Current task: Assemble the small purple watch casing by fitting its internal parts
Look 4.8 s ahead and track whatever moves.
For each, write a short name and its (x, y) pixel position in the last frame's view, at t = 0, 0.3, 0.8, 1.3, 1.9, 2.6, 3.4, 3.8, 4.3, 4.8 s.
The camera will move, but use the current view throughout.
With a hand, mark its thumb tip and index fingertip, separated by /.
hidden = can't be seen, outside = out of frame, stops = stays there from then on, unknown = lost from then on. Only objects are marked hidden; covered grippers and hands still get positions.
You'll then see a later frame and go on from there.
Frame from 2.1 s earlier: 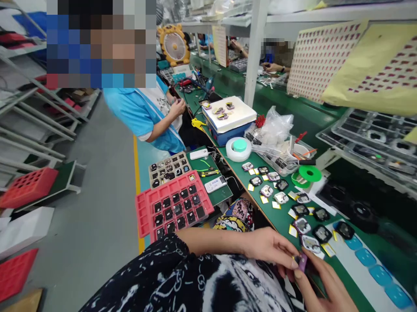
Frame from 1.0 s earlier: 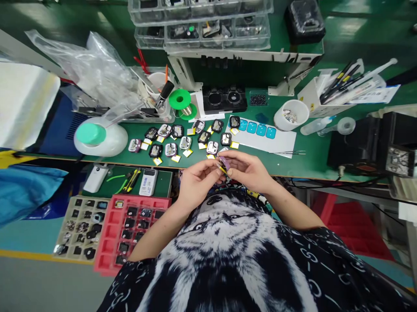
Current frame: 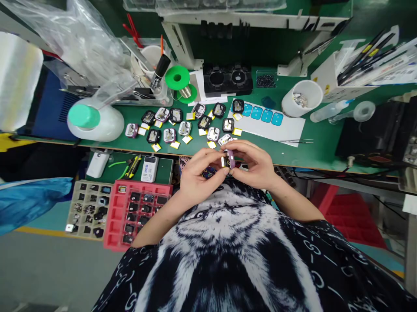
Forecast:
small purple watch casing: (230, 159) (232, 161) (234, 160) (229, 159) (227, 167) (225, 173) (225, 178) (225, 178) (223, 179) (222, 177)
left hand: (228, 170)/(229, 157) (228, 171)/(230, 159) (230, 171)/(231, 160) (225, 164)/(222, 151) (226, 173)/(230, 160) (218, 175)/(226, 164) (217, 178)/(223, 170) stops
right hand: (232, 170)/(224, 149) (233, 172)/(225, 152) (234, 172)/(227, 152) (228, 163)/(224, 154) (226, 168)/(224, 172) (219, 163)/(223, 175) (220, 167)/(222, 179) (221, 168)/(223, 180) (220, 173)/(219, 178) (222, 172)/(217, 177)

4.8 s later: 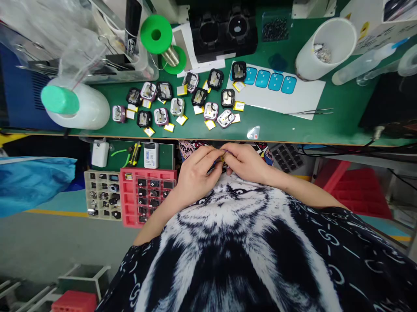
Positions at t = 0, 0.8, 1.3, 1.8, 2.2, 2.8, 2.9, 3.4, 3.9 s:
small purple watch casing: (224, 159) (227, 152) (226, 152) (223, 155) (222, 158) (224, 153) (224, 156) (228, 154) (222, 151)
left hand: (218, 161)/(226, 154) (218, 161)/(226, 161) (216, 162)/(225, 161) (212, 160)/(218, 156) (213, 159)/(219, 153) (223, 164)/(218, 142) (225, 167)/(218, 143) (225, 165)/(223, 144) (222, 163)/(221, 141)
right hand: (224, 154)/(219, 160) (226, 146)/(220, 150) (228, 146)/(220, 145) (218, 152)/(219, 147) (219, 154)/(219, 151) (220, 155)/(220, 149) (220, 156)/(219, 150) (224, 156)/(221, 152) (220, 164)/(217, 148)

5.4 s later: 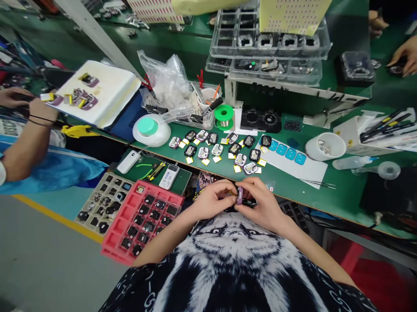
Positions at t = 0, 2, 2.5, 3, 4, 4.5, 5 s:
clear glue syringe with round flange: (377, 170) hidden (309, 197) (258, 204) hidden hidden (250, 202)
left hand: (237, 199)/(237, 198) (229, 195)/(239, 186) (236, 202)/(242, 187) (243, 209)/(245, 191) (238, 210)/(244, 191) (235, 212)/(239, 195) (241, 215)/(250, 193)

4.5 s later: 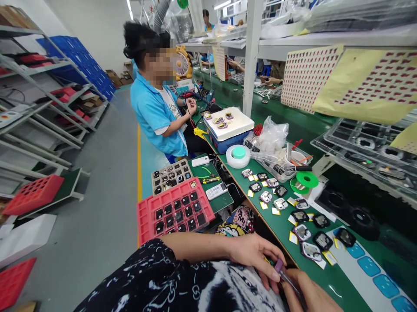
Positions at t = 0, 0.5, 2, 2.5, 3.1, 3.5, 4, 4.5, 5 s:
small purple watch casing: (279, 265) (285, 277) (281, 297) (284, 300) (282, 299) (283, 300) (279, 300) (275, 299) (277, 302)
clear glue syringe with round flange: hidden (297, 292) outside outside outside outside outside outside outside
left hand: (280, 285)/(286, 270) (286, 296)/(299, 280) outside/(290, 307) outside/(292, 310) outside/(290, 307) outside outside/(290, 311) outside outside

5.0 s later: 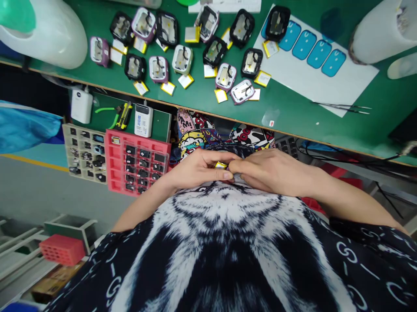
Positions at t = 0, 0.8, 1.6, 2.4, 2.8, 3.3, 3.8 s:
small purple watch casing: (227, 166) (231, 164) (228, 142) (226, 137) (252, 137) (300, 88) (302, 82)
clear glue syringe with round flange: (238, 178) (241, 177) (240, 149) (342, 116) (326, 114) hidden hidden
left hand: (234, 178)/(241, 162) (237, 176)/(243, 160) (240, 151)/(234, 135) (231, 144)/(231, 132) (260, 145)/(259, 130) (296, 92)/(294, 85) (301, 84)/(298, 73)
right hand: (241, 174)/(231, 172) (246, 174)/(236, 172) (242, 156)/(231, 139) (336, 117)/(327, 110) (334, 114)/(328, 118) (361, 117)/(353, 122) (378, 109)/(375, 112)

